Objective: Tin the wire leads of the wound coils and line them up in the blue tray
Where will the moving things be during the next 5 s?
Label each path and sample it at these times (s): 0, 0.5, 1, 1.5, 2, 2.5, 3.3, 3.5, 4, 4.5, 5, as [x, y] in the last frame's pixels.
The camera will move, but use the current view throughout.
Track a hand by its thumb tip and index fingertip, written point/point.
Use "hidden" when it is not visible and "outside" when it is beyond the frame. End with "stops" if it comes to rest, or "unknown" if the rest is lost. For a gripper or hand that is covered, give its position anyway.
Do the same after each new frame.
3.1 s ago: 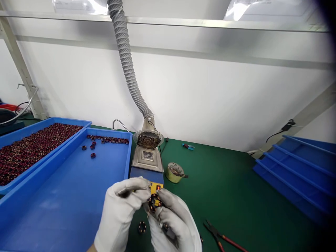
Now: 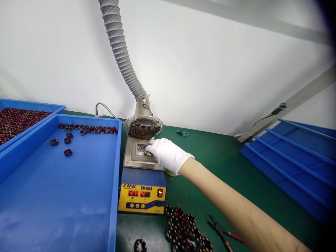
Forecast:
black wound coil with copper wire: [149, 151] [163, 140] outside [81, 232] [69, 153] stops
black wound coil with copper wire: [140, 246] [140, 246] [140, 246] [140, 246] [143, 228] outside outside [186, 246] [168, 240] outside outside
right hand: [163, 155]/[152, 153] [163, 146]/[155, 140] outside/[151, 210] [128, 251]/[126, 242] outside/[128, 226] unknown

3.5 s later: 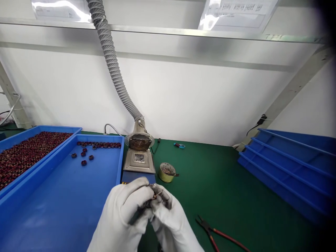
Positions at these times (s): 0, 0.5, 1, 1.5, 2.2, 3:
black wound coil with copper wire: [152, 198] [146, 200] [155, 196] [152, 206] [149, 208] [154, 208]
left hand: [141, 205]/[149, 194] [129, 197]/[135, 189] [137, 205]/[138, 188] [148, 220]/[146, 198] [132, 217]/[143, 217] [146, 199]/[144, 188]
right hand: [148, 203]/[151, 189] [147, 206]/[145, 194] [166, 195]/[155, 193] [160, 199]/[147, 193] [152, 214]/[144, 198] [146, 219]/[156, 222]

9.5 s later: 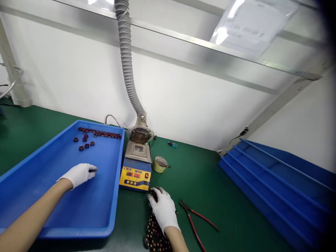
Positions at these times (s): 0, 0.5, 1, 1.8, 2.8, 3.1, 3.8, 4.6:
black wound coil with copper wire: [153, 195] [165, 175] [155, 174] [156, 177] [155, 179] [152, 180] [150, 182] [154, 177]
left hand: [96, 173]/[96, 170] [124, 178]/[127, 168] [150, 178]/[158, 170] [149, 179]/[155, 174] [154, 183]/[160, 172] [138, 168]/[142, 169] [143, 172]/[146, 173] [150, 175]/[151, 164]
right hand: [152, 195]/[152, 190] [165, 174]/[163, 166] [161, 175]/[154, 164] [168, 171]/[162, 166] [161, 178]/[153, 173] [158, 180]/[149, 171] [155, 179]/[145, 172] [151, 184]/[156, 181]

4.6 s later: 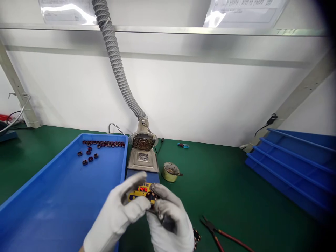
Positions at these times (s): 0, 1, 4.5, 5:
black wound coil with copper wire: [152, 200] [147, 205] [147, 158] [153, 138]
left hand: [146, 198]/[147, 182] [146, 191]/[145, 182] unknown
right hand: [151, 207]/[155, 205] [148, 210]/[148, 213] [157, 160]/[149, 159] [150, 141]/[151, 137]

